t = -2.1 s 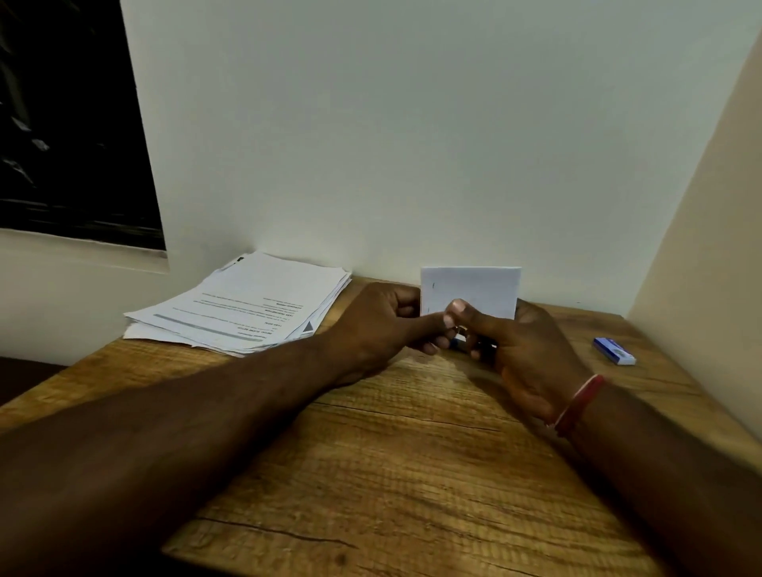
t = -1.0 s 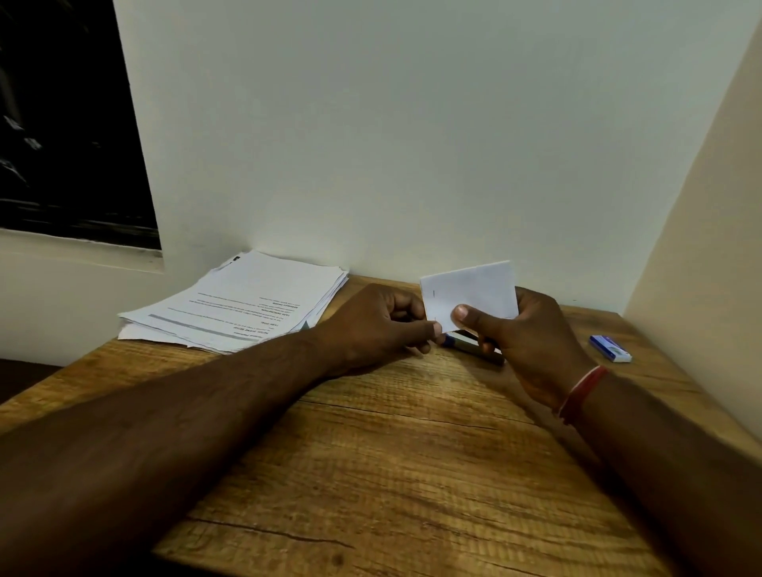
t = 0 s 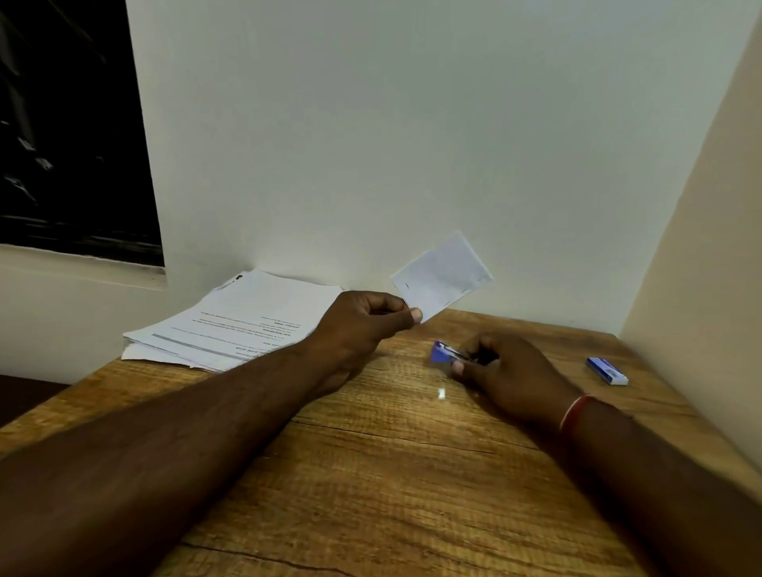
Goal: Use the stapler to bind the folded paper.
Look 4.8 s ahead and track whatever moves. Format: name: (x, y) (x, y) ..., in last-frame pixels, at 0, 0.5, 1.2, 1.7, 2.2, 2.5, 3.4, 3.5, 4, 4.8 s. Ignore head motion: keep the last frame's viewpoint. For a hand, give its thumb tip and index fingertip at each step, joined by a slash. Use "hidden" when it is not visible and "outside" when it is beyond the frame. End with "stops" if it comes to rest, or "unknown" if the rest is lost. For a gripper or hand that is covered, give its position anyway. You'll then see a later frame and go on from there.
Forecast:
small folded white paper: (441, 276) (448, 281) (454, 285) (458, 288) (446, 291) (448, 291) (426, 284) (427, 289) (440, 318) (444, 340)
blue and silver stapler: (456, 357) (446, 343) (446, 338) (448, 339) (448, 347) (447, 345) (469, 336) (480, 345) (470, 360) hidden
left hand: (418, 316)/(411, 322) (419, 317)/(410, 325) (425, 319)/(418, 324) (428, 321)/(420, 328) (439, 327)/(434, 311) (438, 324)/(432, 313) (402, 292)/(407, 317) (403, 294)/(407, 319) (412, 309)/(408, 312) (423, 323)/(420, 321)
right hand: (455, 359)/(460, 365) (448, 350)/(443, 340) (449, 349)/(446, 336) (449, 351)/(447, 339) (446, 351)/(443, 345) (445, 348)/(443, 344) (466, 343)/(469, 336) (473, 353)/(482, 346) (460, 349)/(474, 290) (464, 329)/(461, 330)

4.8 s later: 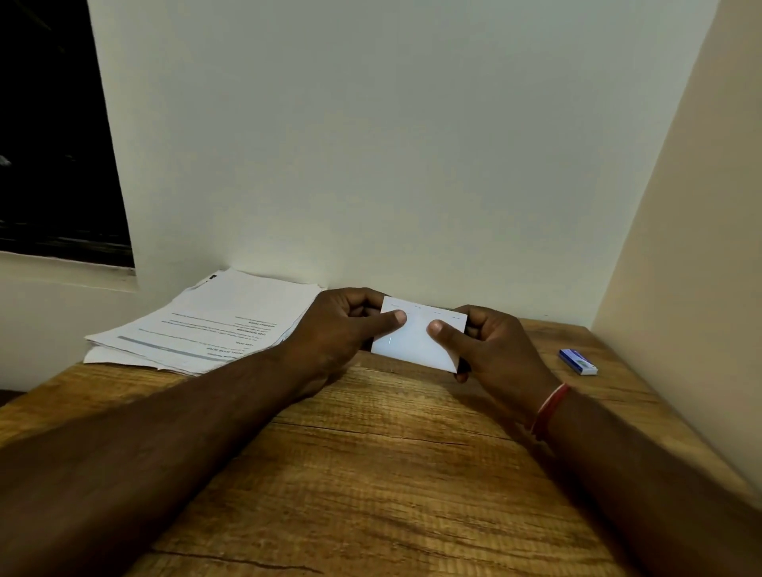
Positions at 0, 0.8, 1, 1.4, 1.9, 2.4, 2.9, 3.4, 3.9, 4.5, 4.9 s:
small folded white paper: (419, 334) (421, 342) (418, 341) (417, 336) (416, 341) (417, 364) (416, 362) (418, 364) (415, 368) (430, 371) (433, 367)
left hand: (398, 318)/(395, 317) (404, 328)/(399, 331) (401, 331)/(395, 328) (414, 356)/(411, 324) (407, 364)/(395, 338) (393, 359)/(405, 362) (393, 352)/(402, 353) (383, 354)/(399, 355) (413, 362)/(402, 364) (424, 372)/(417, 371) (428, 362)/(420, 361)
right hand: (439, 323)/(435, 324) (442, 325)/(438, 323) (439, 328)/(438, 325) (435, 344)/(438, 328) (422, 365)/(424, 335) (407, 369)/(401, 368) (409, 368)/(409, 364) (400, 384)/(413, 382) (412, 358)/(407, 359) (440, 341)/(428, 343) (434, 317)/(420, 344)

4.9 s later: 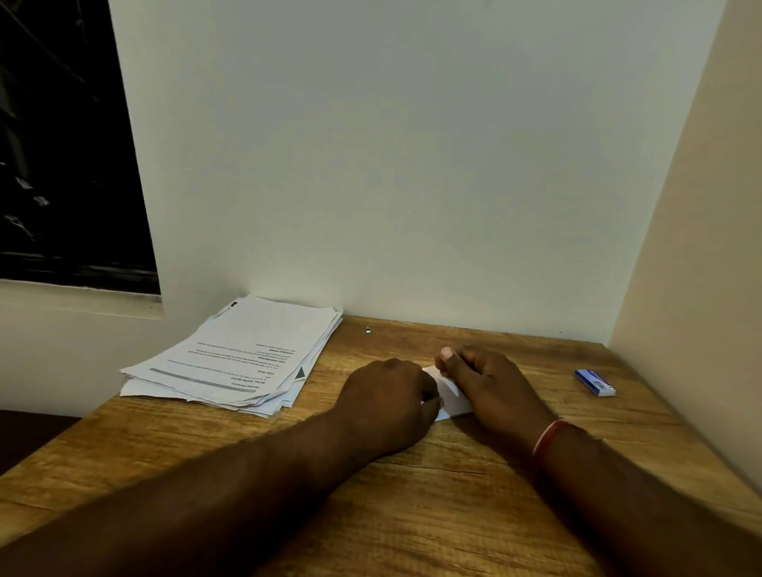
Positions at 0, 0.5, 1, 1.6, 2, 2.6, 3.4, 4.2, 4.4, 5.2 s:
small folded white paper: (448, 394) (457, 410) hidden hidden hidden (454, 410) (442, 404) (466, 380) (446, 355) (433, 355)
left hand: (442, 388)/(434, 387) (466, 409)/(455, 407) (451, 419)/(445, 418) (453, 413)/(449, 403) (445, 420)/(444, 411) (473, 431)/(446, 396) (436, 407)/(429, 357) (432, 364)/(432, 351) (415, 338)/(411, 341) (414, 339)/(400, 333)
right hand: (446, 344)/(434, 370) (460, 317)/(435, 320) (431, 325)/(414, 347) (426, 327)/(406, 337) (421, 333)/(420, 362) (511, 313)/(469, 340) (442, 363)/(447, 360) (448, 369)/(435, 362) (482, 322)/(441, 346) (456, 350)/(460, 333)

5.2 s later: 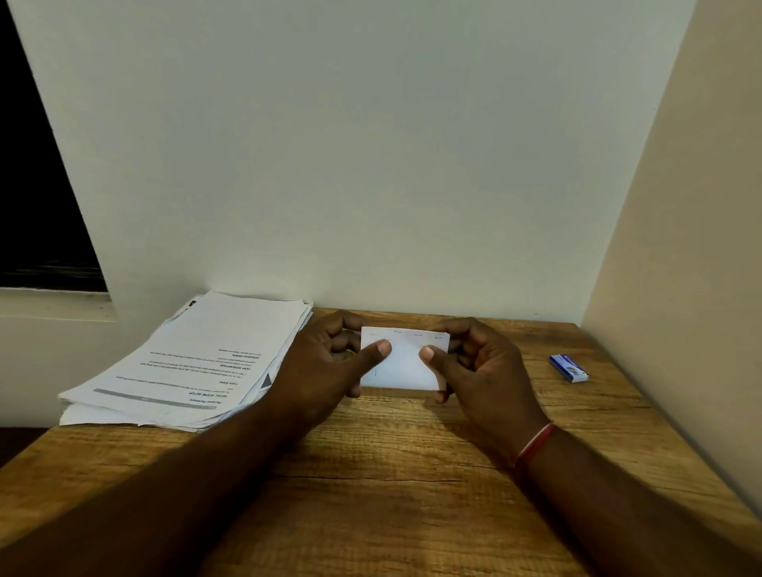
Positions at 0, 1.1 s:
left hand: (384, 343)/(370, 335) (304, 356)/(260, 362)
right hand: (429, 352)/(433, 333) (460, 383)/(487, 355)

